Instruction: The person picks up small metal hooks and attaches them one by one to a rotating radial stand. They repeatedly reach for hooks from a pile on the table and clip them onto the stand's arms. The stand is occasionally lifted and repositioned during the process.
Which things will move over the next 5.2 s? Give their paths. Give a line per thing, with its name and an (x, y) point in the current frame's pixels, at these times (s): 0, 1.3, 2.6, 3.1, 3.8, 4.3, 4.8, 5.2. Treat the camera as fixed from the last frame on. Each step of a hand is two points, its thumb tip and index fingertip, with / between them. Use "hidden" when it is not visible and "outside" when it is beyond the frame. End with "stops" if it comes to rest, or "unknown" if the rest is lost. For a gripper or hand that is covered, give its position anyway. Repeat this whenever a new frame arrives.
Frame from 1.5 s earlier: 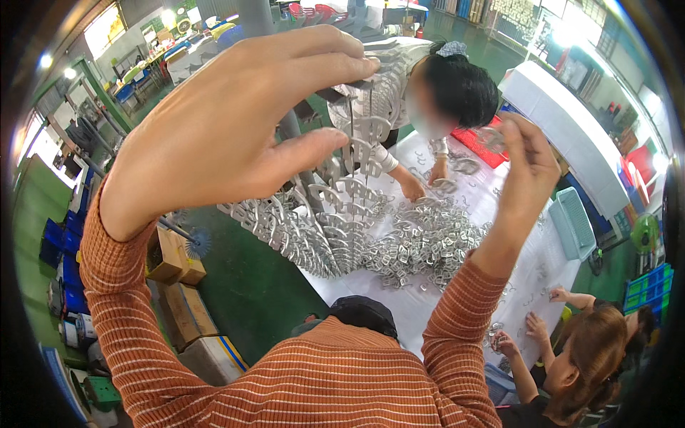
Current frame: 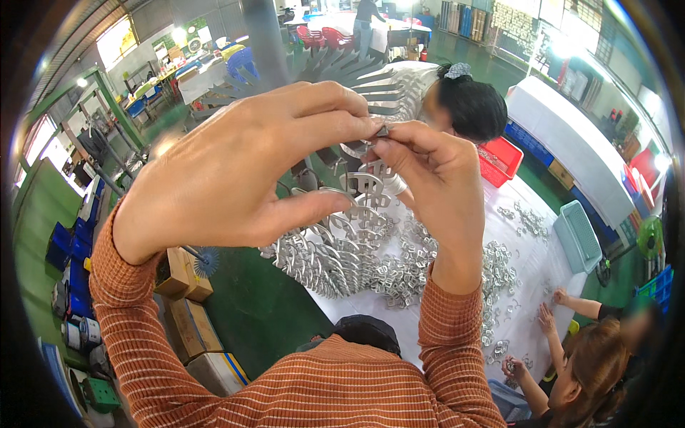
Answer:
gray radial stand: (316, 182) (313, 217) (310, 211) (313, 226) (300, 171) (300, 206) (305, 175) (297, 219)
string of silver metal hooks: hidden hidden (363, 176) (377, 186) hidden hidden hidden hidden
string of silver metal hooks: hidden hidden hidden hidden hidden (350, 178) (367, 188) hidden
left hand: (321, 198)/(368, 127) (324, 168)/(376, 113) (313, 156)/(359, 104) (316, 188)/(384, 122) (313, 176)/(347, 113) (315, 163)/(354, 98) (307, 180)/(356, 120) (313, 159)/(343, 98)
right hand: (382, 144)/(376, 132) (485, 147)/(478, 139) (447, 135)/(448, 116) (411, 125)/(401, 116) (384, 131)/(375, 116) (524, 152)/(525, 143) (373, 133)/(362, 121) (534, 160)/(533, 149)

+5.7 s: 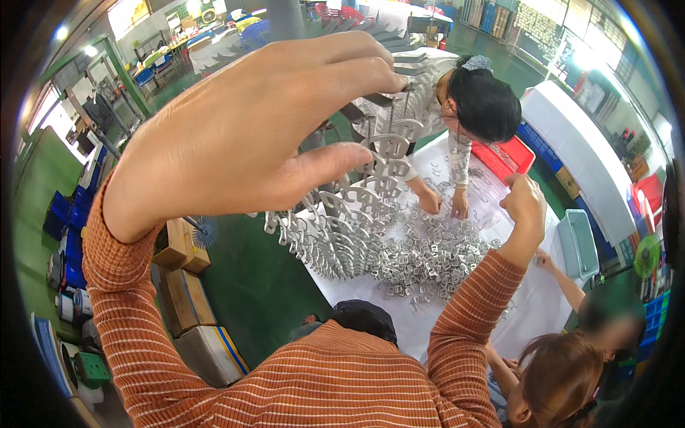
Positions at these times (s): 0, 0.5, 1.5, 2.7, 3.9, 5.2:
gray radial stand: (321, 198) (338, 184) (321, 183) (319, 180) (369, 180) (323, 180)
string of silver metal hooks: (387, 171) (414, 166) hidden hidden hidden hidden
left hand: (341, 150)/(393, 87) (351, 138)/(408, 85) (324, 137)/(392, 81) (338, 119)/(392, 51) (321, 139)/(358, 79) (293, 137)/(411, 117)
right hand: (508, 190)/(505, 179) (435, 100)/(425, 90) (492, 111)/(485, 102) (552, 179)/(558, 170) (455, 153)/(421, 155) (418, 130)/(411, 116)

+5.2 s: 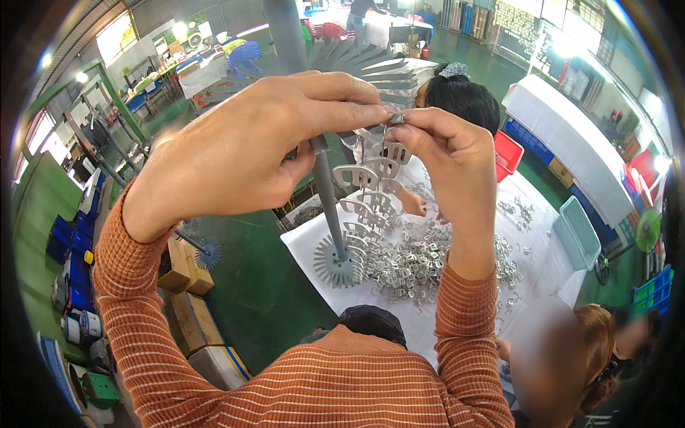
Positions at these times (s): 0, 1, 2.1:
gray radial stand: (322, 177) (320, 189) (312, 206)
left hand: (294, 143)/(390, 118) (298, 129)/(367, 113) (301, 125)/(385, 103)
right hand: (400, 130)/(393, 119) (391, 128)/(386, 123) (491, 147)/(489, 133)

